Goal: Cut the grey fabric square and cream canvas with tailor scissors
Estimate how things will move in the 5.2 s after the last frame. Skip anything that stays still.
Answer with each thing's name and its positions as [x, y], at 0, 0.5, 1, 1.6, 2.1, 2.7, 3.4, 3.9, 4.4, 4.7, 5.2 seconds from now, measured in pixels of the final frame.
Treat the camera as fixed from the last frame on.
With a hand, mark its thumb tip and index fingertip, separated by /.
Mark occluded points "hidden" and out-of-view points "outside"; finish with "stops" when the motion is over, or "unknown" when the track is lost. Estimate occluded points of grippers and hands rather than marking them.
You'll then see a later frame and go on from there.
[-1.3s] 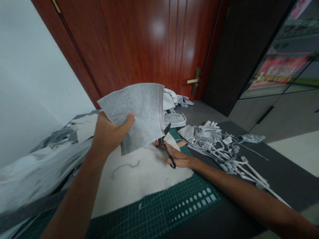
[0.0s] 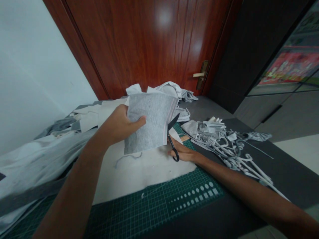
grey fabric square: [149, 122] [151, 124] [155, 126] [157, 128] [159, 128] [161, 130] [163, 129] [163, 129] [162, 128] [161, 129] [161, 125]
left hand: [146, 118]/[140, 114] [148, 120]/[140, 117] [150, 120]/[143, 125] [151, 122]/[145, 126] [153, 124]/[146, 126] [155, 128]/[148, 126] [158, 130]/[152, 129] [157, 130]/[151, 130] [157, 130]/[150, 130] [156, 130]/[149, 132] [155, 126]/[148, 128]
right hand: [169, 155]/[157, 138] [168, 154]/[157, 139] [168, 154]/[158, 137] [166, 153]/[158, 140] [165, 151]/[159, 140] [163, 150]/[160, 142] stops

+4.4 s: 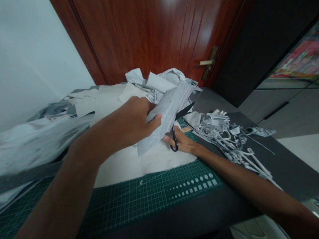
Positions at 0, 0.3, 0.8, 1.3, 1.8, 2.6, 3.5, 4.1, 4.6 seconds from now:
grey fabric square: [165, 114] [164, 115] [164, 111] [164, 111] [164, 111] [164, 111] [165, 108] stops
left hand: [159, 116]/[151, 116] [158, 117]/[150, 118] [157, 111]/[149, 114] [157, 111]/[147, 113] [157, 113]/[147, 115] [157, 113]/[147, 113] [156, 113]/[148, 110] [156, 113]/[147, 111] [154, 113]/[145, 112]
right hand: [164, 138]/[159, 129] [163, 139]/[159, 128] [163, 138]/[161, 131] [164, 137]/[161, 131] [164, 137]/[163, 132] stops

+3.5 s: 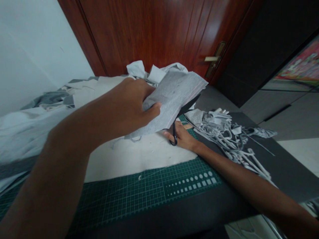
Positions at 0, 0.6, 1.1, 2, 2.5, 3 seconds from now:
grey fabric square: [168, 102] [169, 100] [168, 99] [168, 97] [173, 96] [168, 97]
left hand: [159, 106]/[150, 103] [159, 106]/[149, 103] [157, 106]/[147, 105] [156, 105]/[145, 103] [157, 99]/[146, 107] [156, 100]/[147, 109]
right hand: [164, 133]/[163, 127] [164, 133]/[164, 128] [164, 133]/[164, 129] [165, 133]/[163, 131] [169, 134]/[166, 134] [168, 137]/[166, 136]

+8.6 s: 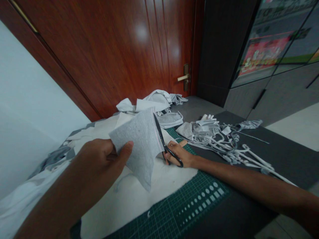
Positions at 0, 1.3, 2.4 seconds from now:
left hand: [132, 145]/[112, 170] [134, 147]/[115, 171] [134, 148]/[120, 169]

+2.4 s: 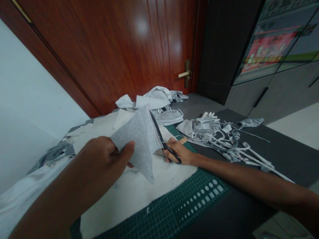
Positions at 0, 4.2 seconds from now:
grey fabric square: [141, 138] [135, 147]
left hand: [135, 144]/[121, 166] [129, 143]/[108, 161]
right hand: [164, 153]/[168, 158] [163, 162]/[171, 159]

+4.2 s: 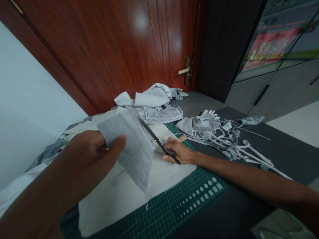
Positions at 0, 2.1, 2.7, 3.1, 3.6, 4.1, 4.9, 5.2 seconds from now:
grey fabric square: [132, 144] [92, 130] [106, 130] [134, 140] [136, 136] [138, 136] [144, 144] [146, 147]
black tailor scissors: [158, 141] [168, 125] [157, 143] [162, 133] [164, 130] [163, 136] stops
left hand: [126, 140]/[104, 159] [67, 115]/[52, 135] [83, 114]/[79, 131] [122, 120]/[122, 133] [119, 119]/[121, 134] [121, 120]/[123, 133] [133, 127]/[131, 140] [138, 131]/[135, 144]
right hand: [161, 160]/[170, 157] [172, 143]/[167, 140] [170, 163]/[159, 161] [170, 150]/[162, 153] [170, 143]/[163, 150] [168, 152]/[163, 156] [168, 149]/[164, 155] [168, 148]/[163, 155]

